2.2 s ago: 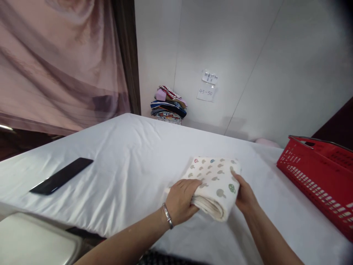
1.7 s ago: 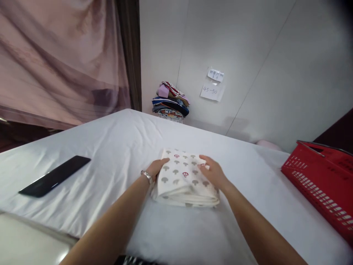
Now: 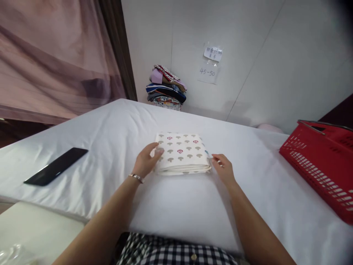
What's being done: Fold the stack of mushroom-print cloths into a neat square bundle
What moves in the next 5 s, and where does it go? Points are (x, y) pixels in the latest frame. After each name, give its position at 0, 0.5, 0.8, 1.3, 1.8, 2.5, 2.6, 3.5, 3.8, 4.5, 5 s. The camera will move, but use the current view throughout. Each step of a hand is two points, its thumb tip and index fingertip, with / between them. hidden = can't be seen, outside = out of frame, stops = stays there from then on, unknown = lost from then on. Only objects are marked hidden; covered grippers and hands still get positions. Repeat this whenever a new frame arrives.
left hand: (163, 153)/(159, 146) (163, 166)/(166, 161) (162, 166)/(166, 160) (165, 164)/(168, 162) (165, 162)/(167, 162) (166, 163)/(167, 163) (165, 163)/(167, 163) (205, 160)/(206, 161) (204, 163)/(206, 165) (204, 162)/(207, 161) (190, 162)/(196, 159)
right hand: (212, 160)/(211, 156) (206, 167)/(201, 163) (207, 165)/(203, 162) (208, 164)/(203, 161) (203, 164)/(200, 161) (209, 163)/(205, 161) (208, 163)/(205, 161) (209, 161)/(206, 154) (211, 161)/(209, 160) (210, 163)/(208, 163) (211, 164)/(210, 166)

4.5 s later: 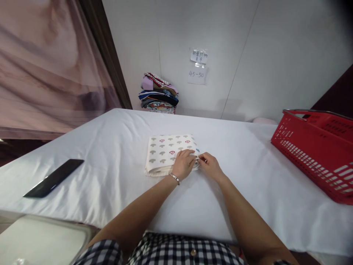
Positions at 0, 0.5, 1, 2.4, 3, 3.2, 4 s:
left hand: (194, 159)/(197, 159) (181, 161)/(187, 158) (194, 161)/(194, 163) (195, 163)/(195, 165) (195, 162)/(196, 163) (187, 165)/(188, 161) (189, 165)/(189, 158)

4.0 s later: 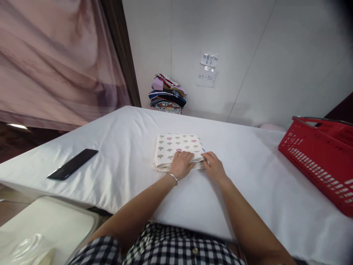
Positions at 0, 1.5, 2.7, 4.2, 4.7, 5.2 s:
left hand: (194, 163)/(195, 156) (160, 168)/(162, 158) (158, 164)/(163, 158) (174, 159)/(173, 152) (175, 147)/(173, 140) (172, 147)/(170, 140)
right hand: (206, 161)/(201, 156) (207, 162)/(201, 159) (207, 164)/(202, 160) (189, 154)/(189, 147) (187, 153)/(189, 147) (186, 145)/(189, 139)

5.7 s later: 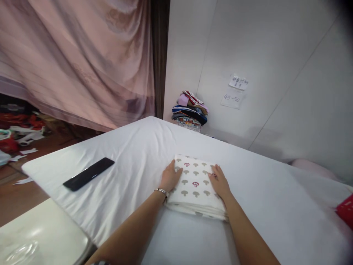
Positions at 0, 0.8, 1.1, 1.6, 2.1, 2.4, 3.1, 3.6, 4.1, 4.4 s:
folded white mushroom-print cloth: (196, 185) (198, 189) (194, 192) (194, 193) (199, 201) (203, 210) (205, 207) (203, 209) (202, 212) (202, 202)
left hand: (181, 168)/(175, 160) (181, 168)/(175, 157) (180, 168)/(174, 159) (179, 174)/(178, 160) (178, 166)/(177, 158) (178, 165)/(178, 161) (179, 177)/(178, 174) (178, 177)/(178, 176) (177, 178)/(177, 173) (176, 179)/(176, 173)
right hand: (210, 174)/(212, 167) (218, 187)/(228, 183) (215, 195)/(227, 186) (213, 176)/(216, 167) (217, 186)/(225, 186) (232, 209)/(235, 209) (240, 223)/(243, 213) (239, 223)/(242, 215) (238, 224)/(241, 216) (236, 224)/(241, 218)

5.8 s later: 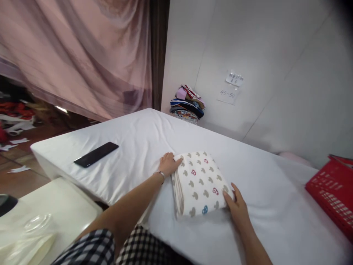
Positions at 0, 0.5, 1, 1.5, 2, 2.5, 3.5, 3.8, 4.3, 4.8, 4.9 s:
folded white mushroom-print cloth: (199, 183) (196, 176) (197, 176) (197, 180) (197, 180) (196, 180) (197, 179) (198, 179) (195, 180) stops
right hand: (225, 192)/(232, 185) (219, 193)/(223, 186) (218, 193)/(223, 184) (216, 197)/(220, 188) (220, 195)/(222, 188) (219, 196)/(221, 188) stops

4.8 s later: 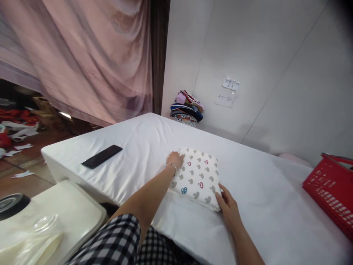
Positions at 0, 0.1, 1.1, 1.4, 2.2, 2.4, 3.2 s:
left hand: (183, 155)/(179, 156) (184, 155)/(179, 157) (183, 170)/(183, 163) (167, 174)/(170, 171) (166, 187)/(173, 179) (165, 188)/(172, 181) (185, 179)/(183, 168)
right hand: (217, 194)/(218, 186) (217, 194)/(218, 186) (218, 196)/(218, 186) (220, 199)/(221, 188) (216, 204)/(212, 191) (215, 204)/(211, 193) (216, 207)/(212, 198)

